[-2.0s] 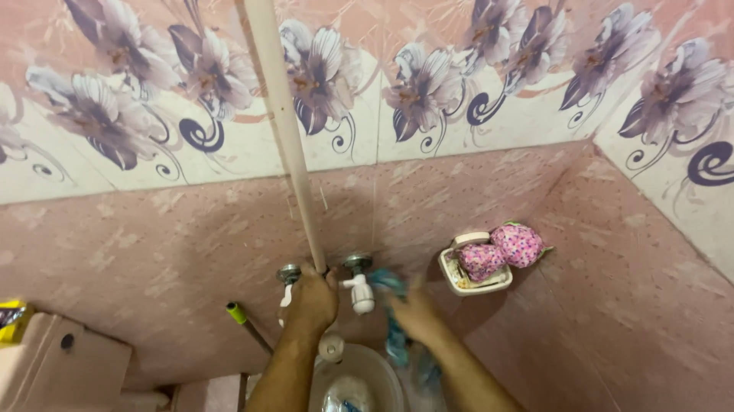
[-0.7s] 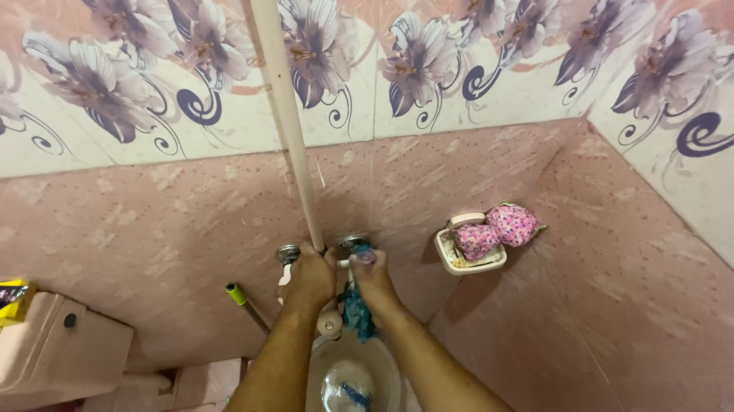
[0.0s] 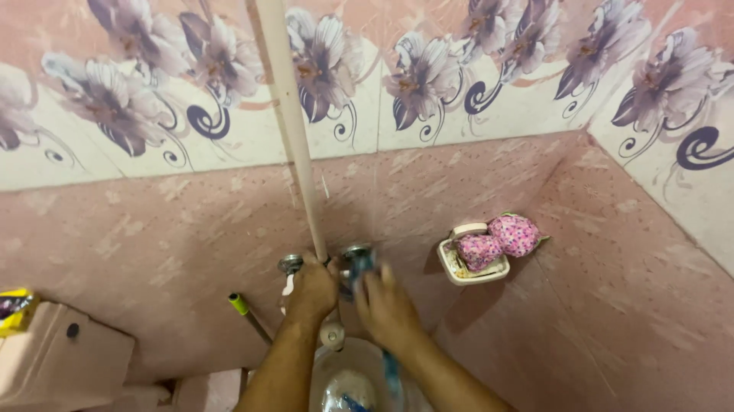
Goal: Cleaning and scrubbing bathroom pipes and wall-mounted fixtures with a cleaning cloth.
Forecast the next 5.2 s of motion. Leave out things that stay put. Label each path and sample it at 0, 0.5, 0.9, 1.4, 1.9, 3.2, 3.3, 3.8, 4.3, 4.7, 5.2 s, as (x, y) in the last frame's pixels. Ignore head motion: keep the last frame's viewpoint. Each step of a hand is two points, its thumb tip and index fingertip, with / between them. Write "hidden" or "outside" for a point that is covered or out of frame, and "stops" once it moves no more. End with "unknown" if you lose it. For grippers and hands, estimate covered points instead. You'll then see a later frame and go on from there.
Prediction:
teal and pink cleaning cloth: (364, 272) (369, 303) (361, 306) (359, 307) (367, 317) (363, 325) (363, 315) (362, 321) (363, 310) (365, 322) (358, 294)
right hand: (358, 301)/(361, 292) (385, 261)/(357, 279) (371, 275)/(355, 282) (364, 263)/(351, 280) (365, 294)/(373, 293) (368, 287)/(369, 288) (367, 273)/(370, 276) (363, 275)/(364, 275) (364, 271)/(363, 278) (366, 290)/(366, 290) (357, 278)/(369, 277)

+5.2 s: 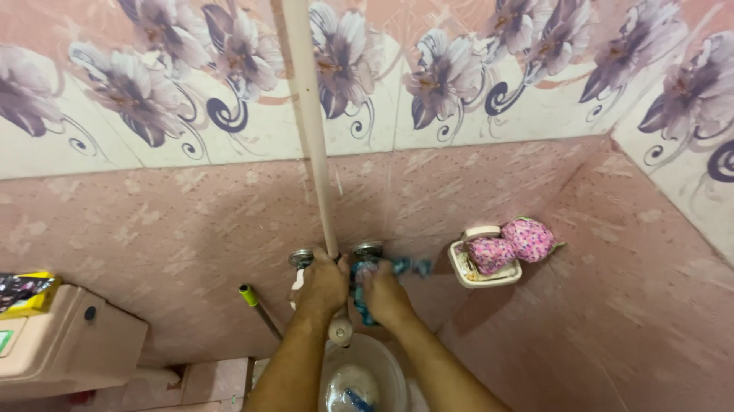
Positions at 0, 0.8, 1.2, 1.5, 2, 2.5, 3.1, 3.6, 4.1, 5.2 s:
teal and pink cleaning cloth: (365, 287) (373, 307) (372, 299) (372, 297) (375, 306) (389, 343) (371, 308) (372, 301) (369, 304) (368, 293)
right hand: (364, 271)/(376, 270) (381, 278)/(380, 275) (376, 271)/(373, 273) (374, 269)/(371, 272) (379, 280)/(378, 282) (400, 320)/(402, 314) (373, 272)/(390, 269) (374, 275)/(392, 270) (375, 284)/(391, 277) (373, 271)/(387, 266)

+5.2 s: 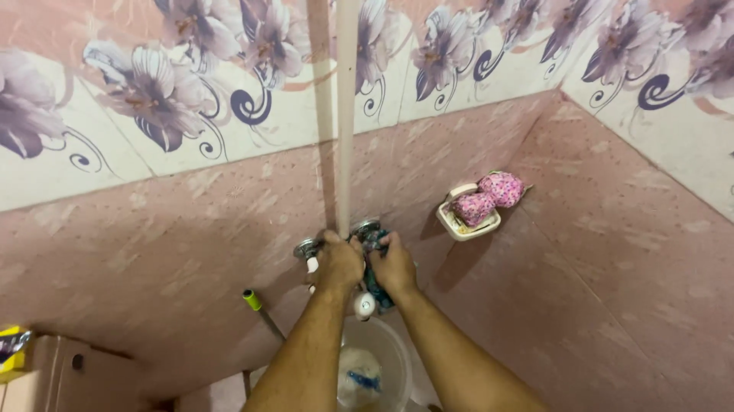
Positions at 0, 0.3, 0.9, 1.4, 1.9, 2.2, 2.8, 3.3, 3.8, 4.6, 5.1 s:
teal and pink cleaning cloth: (374, 272) (375, 277) (375, 276) (409, 310) (377, 269) (374, 264) (375, 260) (374, 270) (371, 282) (380, 292) (379, 297)
right hand: (374, 251)/(386, 245) (371, 253)/(382, 245) (376, 255)/(387, 249) (421, 291)/(422, 288) (374, 255)/(385, 245) (372, 261)/(382, 251) (372, 257)/(382, 249) (366, 253)/(384, 247) (381, 252)/(375, 245) (391, 272)/(383, 262) (388, 279)/(382, 271)

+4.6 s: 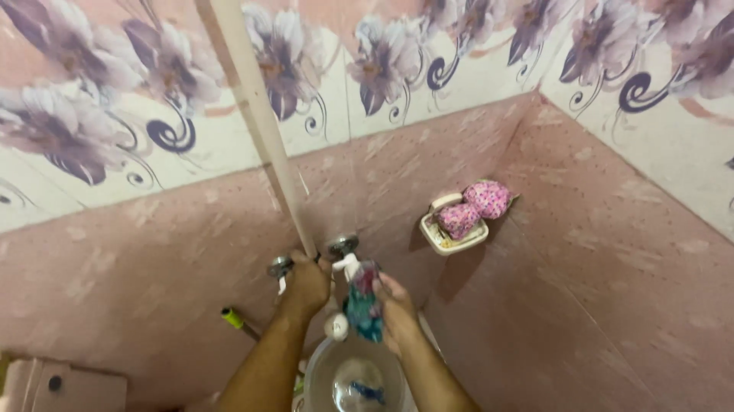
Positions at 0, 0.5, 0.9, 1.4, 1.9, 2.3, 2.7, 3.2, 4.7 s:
teal and pink cleaning cloth: (364, 304) (366, 309) (367, 303) (367, 292) (372, 300) (361, 268) (346, 290) (352, 290) (326, 281)
left hand: (328, 251)/(310, 256) (325, 253)/(308, 259) (324, 260)/(306, 264) (327, 255)/(310, 263) (319, 266)/(313, 262) (298, 291)/(298, 273) (324, 277)/(320, 255) (337, 283)/(326, 258) (337, 280)/(331, 254)
right hand: (375, 283)/(368, 273) (375, 289)/(369, 281) (375, 282)/(370, 272) (372, 266)/(363, 261) (383, 277)/(378, 272) (325, 279)/(332, 267) (348, 286)/(345, 275) (353, 271)/(348, 263) (329, 269)/(325, 261)

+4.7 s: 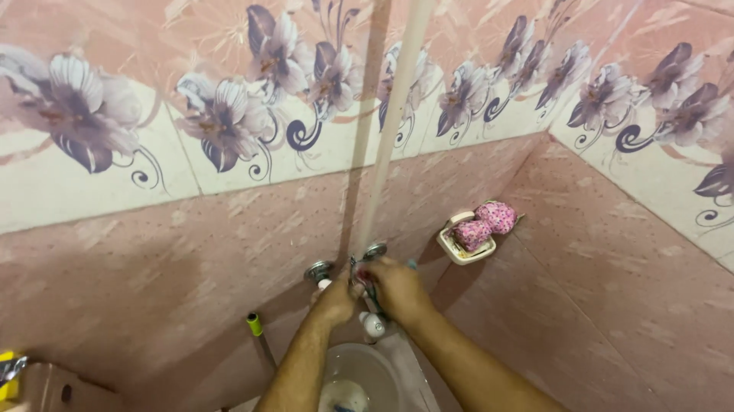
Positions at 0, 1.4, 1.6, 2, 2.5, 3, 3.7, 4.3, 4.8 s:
teal and pink cleaning cloth: (367, 286) (382, 323) (383, 325) (382, 320) (364, 290) (409, 292) (379, 318) (378, 320) (366, 317)
left hand: (364, 289)/(354, 266) (363, 298)/(358, 278) (359, 295)/(360, 276) (356, 299)/(360, 275) (360, 304)/(353, 283) (363, 304)/(355, 278) (361, 288)/(347, 291) (360, 289)/(344, 302) (356, 301)/(341, 304)
right hand: (371, 276)/(365, 269) (380, 277)/(375, 267) (383, 289)/(380, 280) (381, 282)/(376, 272) (368, 300)/(364, 282) (403, 260)/(400, 256) (379, 291)/(372, 289) (380, 285)/(375, 280) (372, 290)/(361, 286)

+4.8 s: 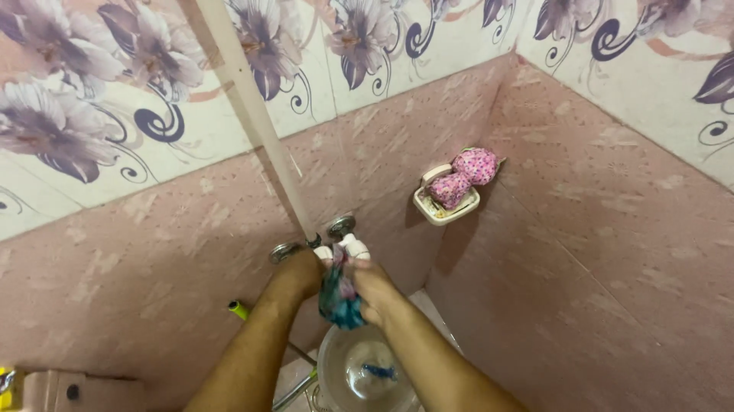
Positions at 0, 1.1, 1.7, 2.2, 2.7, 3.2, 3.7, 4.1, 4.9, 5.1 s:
teal and pink cleaning cloth: (339, 293) (342, 296) (341, 301) (340, 312) (329, 346) (328, 321) (344, 271) (364, 263) stops
left hand: (338, 276)/(326, 279) (344, 276)/(333, 275) (349, 270)/(343, 272) (344, 274)/(339, 272) (308, 296)/(314, 293) (325, 308)/(344, 305) (350, 274)/(365, 266) (363, 259)/(370, 248) (352, 261)/(366, 247) (354, 255)/(366, 244)
right hand: (344, 265)/(331, 262) (368, 258)/(344, 257) (372, 269)/(347, 263) (369, 271)/(351, 264) (338, 326)/(336, 310) (328, 322)/(322, 305) (348, 263)/(355, 252) (334, 256)/(343, 253) (335, 262)/(344, 253) (338, 263)/(344, 255)

